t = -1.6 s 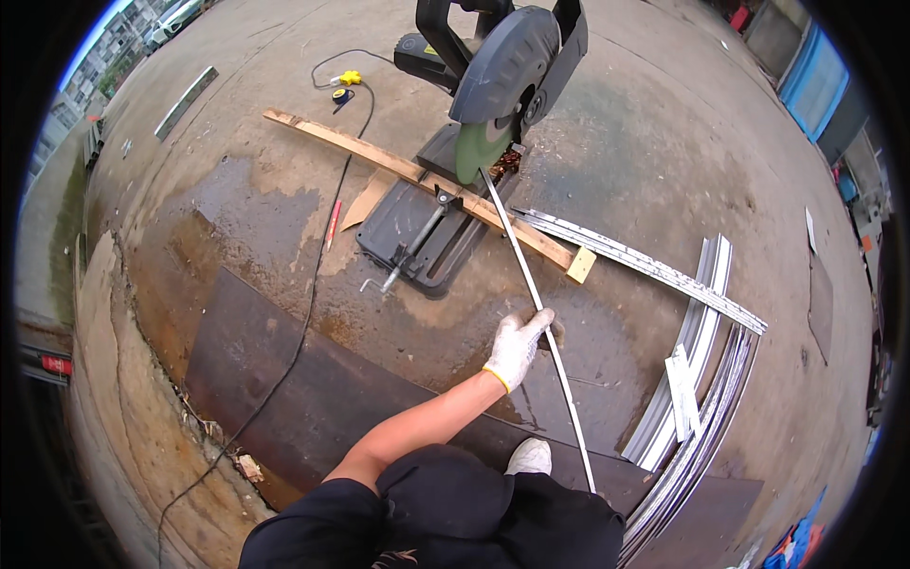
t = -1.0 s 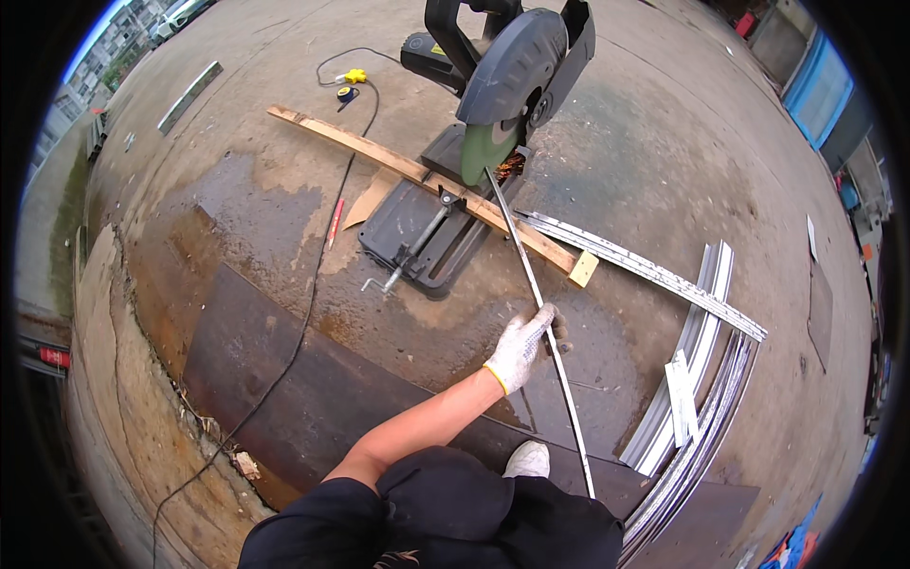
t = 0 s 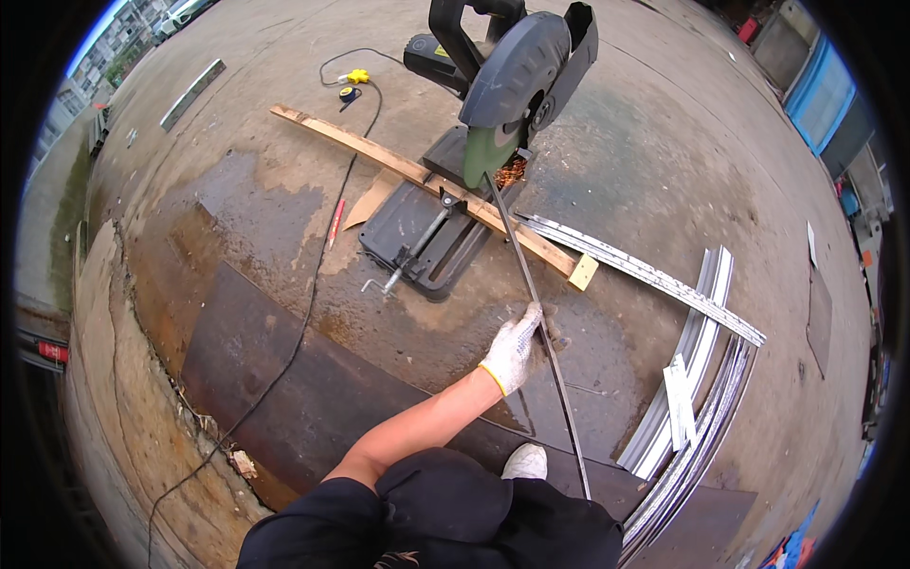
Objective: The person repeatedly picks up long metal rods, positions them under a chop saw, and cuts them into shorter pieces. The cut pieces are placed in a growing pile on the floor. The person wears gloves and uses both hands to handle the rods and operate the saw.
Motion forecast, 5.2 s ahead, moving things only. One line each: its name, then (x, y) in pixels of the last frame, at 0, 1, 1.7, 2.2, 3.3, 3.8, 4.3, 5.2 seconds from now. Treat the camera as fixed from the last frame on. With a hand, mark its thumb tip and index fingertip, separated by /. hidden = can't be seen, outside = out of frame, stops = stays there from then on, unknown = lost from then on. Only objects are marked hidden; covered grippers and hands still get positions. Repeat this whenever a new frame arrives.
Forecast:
long thin metal rod: (547, 334) (547, 337) (547, 339) (559, 336) (639, 361) (613, 348) (588, 336) (547, 342)
left hand: (533, 303)/(546, 311) (525, 298)/(541, 309) (529, 293)/(545, 304) (547, 283)/(556, 298) (633, 337)/(650, 358) (649, 391)/(645, 408) (614, 366)/(622, 376) (564, 338)/(558, 341)
right hand: (618, 479)/(606, 469) (617, 482)/(606, 473) (618, 485)/(608, 479) (623, 500)/(619, 493) (723, 410)/(715, 393) unknown

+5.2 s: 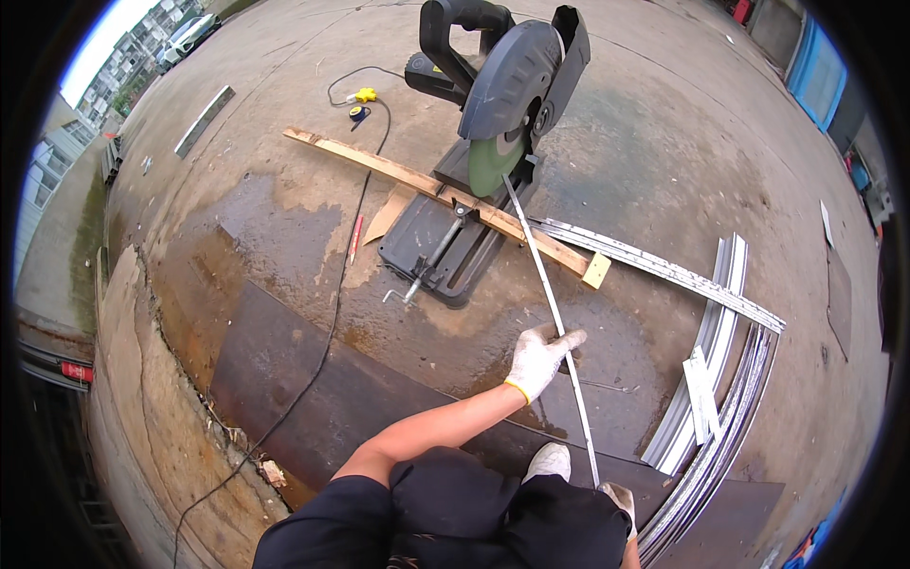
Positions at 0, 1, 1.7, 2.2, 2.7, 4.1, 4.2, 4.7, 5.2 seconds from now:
left hand: (580, 336)/(575, 339) (571, 322)/(569, 323) (565, 320)/(566, 320) (560, 318)/(565, 317) (563, 314)/(565, 317) (548, 300)/(557, 304) (550, 297)/(560, 302) (549, 298)/(555, 300) (553, 291)/(559, 298)
right hand: (600, 486)/(592, 497) (592, 487)/(604, 485) (604, 482)/(611, 480) (600, 483)/(610, 474) (597, 483)/(607, 477) (589, 483)/(588, 478) (591, 483)/(594, 477) (591, 487)/(595, 474) (597, 480)/(606, 475)

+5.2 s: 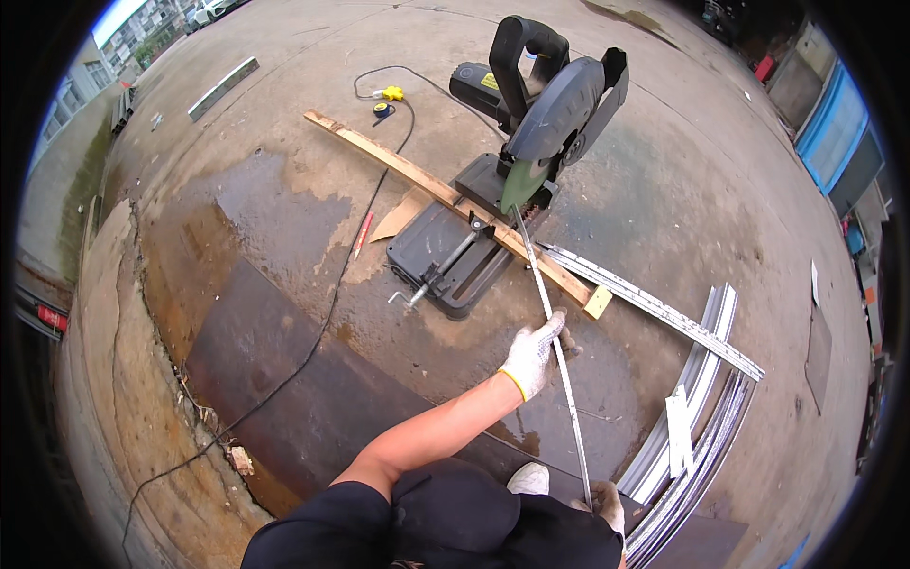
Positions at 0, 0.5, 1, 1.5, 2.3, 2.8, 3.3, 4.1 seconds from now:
long thin metal rod: (560, 358) (560, 361) (635, 405) (721, 477) (718, 475) (729, 450) (729, 450) hidden
long thin rusty metal rod: hidden hidden hidden hidden hidden hidden (673, 322) (702, 348)
left hand: (558, 314)/(563, 322) (556, 306)/(565, 319) (624, 417)/(630, 399) (598, 423)/(606, 408) (591, 423)/(592, 415) (588, 415)/(592, 402) (589, 413)/(590, 404) (606, 417)/(605, 411)
right hand: (577, 501)/(585, 497) (580, 503)/(595, 498) (601, 537)/(606, 545) (636, 558)/(629, 564) (663, 514)/(665, 519) (669, 509)/(669, 516) (683, 336)/(687, 332) (717, 374)/(723, 378)

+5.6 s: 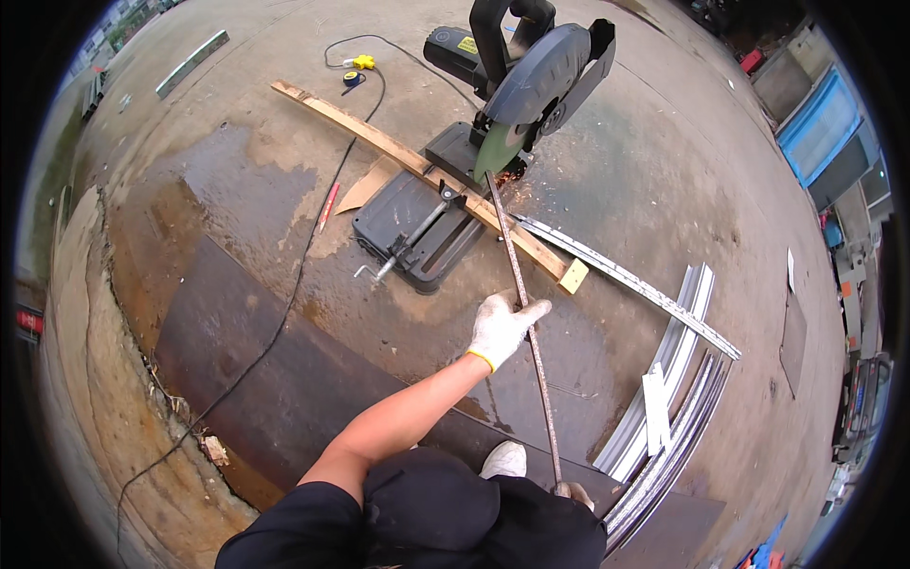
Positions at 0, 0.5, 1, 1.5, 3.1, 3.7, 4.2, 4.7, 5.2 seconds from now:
long thin rusty metal rod: (532, 334) (536, 326) (537, 328) (537, 328) (537, 321) (538, 315) (537, 313) (540, 325) (535, 327)
left hand: (547, 306)/(534, 313) (546, 302)/(540, 306) (537, 294)/(540, 295) (532, 288)/(539, 286) (529, 281)/(534, 283) (540, 281)/(542, 288) (533, 275)/(539, 280) stops
right hand: (562, 486)/(556, 493) (562, 484)/(566, 487) (557, 482)/(571, 479) (552, 486)/(559, 480) (554, 475)/(555, 472) (561, 462)/(559, 459) (563, 458)/(566, 451) (562, 468)/(559, 460) (555, 472)/(557, 465)

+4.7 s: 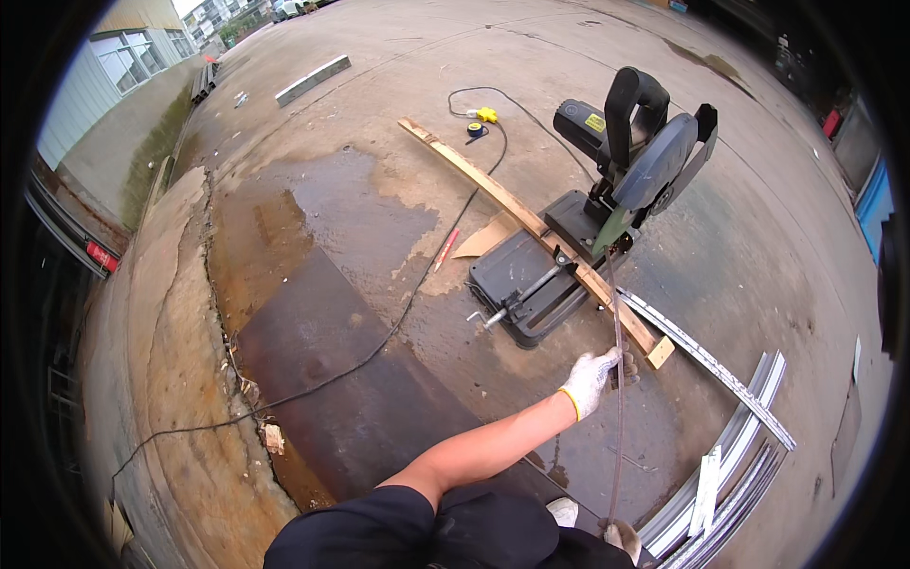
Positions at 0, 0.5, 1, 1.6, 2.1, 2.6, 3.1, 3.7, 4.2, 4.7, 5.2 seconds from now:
long thin rusty metal rod: (621, 391) (618, 391) (619, 388) (646, 404) (696, 386) hidden (714, 517) (647, 441) (621, 410) stops
left hand: (617, 347)/(624, 349) (619, 347)/(623, 349) (622, 342)/(623, 348) (638, 329)/(639, 335) (662, 319)/(667, 320) (719, 478)/(724, 481) (676, 472)/(678, 484) (653, 396)/(655, 394) (632, 365)/(620, 367) (626, 356)/(623, 362) (626, 350)/(627, 356)
right hand: (608, 529)/(607, 521) (603, 530)/(605, 524) (614, 522)/(616, 517) (649, 512)/(660, 506) (740, 470)/(746, 458) (835, 478)/(837, 461) (761, 541)/(762, 521) outside/(657, 560) (625, 550)/(614, 536) stops

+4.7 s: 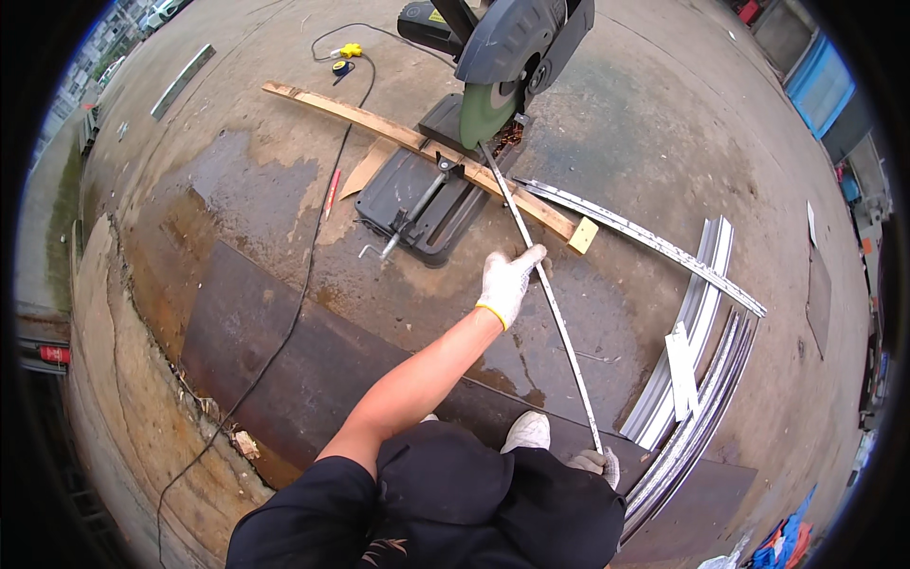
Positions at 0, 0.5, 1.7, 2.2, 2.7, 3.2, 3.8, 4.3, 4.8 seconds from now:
long thin rusty metal rod: (553, 303) (556, 303) (555, 297) (556, 302) (556, 307) (559, 317) (562, 309) (666, 407) (677, 443)
left hand: (543, 249)/(542, 256) (541, 243)/(545, 249) (526, 233)/(542, 241) (526, 232)/(538, 243) (523, 236)/(537, 243) (523, 229)/(538, 240) (522, 216)/(557, 227) (614, 407)/(617, 397) (585, 418)/(584, 415)
right hand: (610, 452)/(601, 449) (612, 451)/(601, 445) (615, 450)/(603, 445) (615, 453)/(609, 446) (617, 454)/(607, 455) (622, 453)/(614, 448) (610, 460)/(612, 450) (649, 505)/(652, 497) (655, 495)/(661, 488)

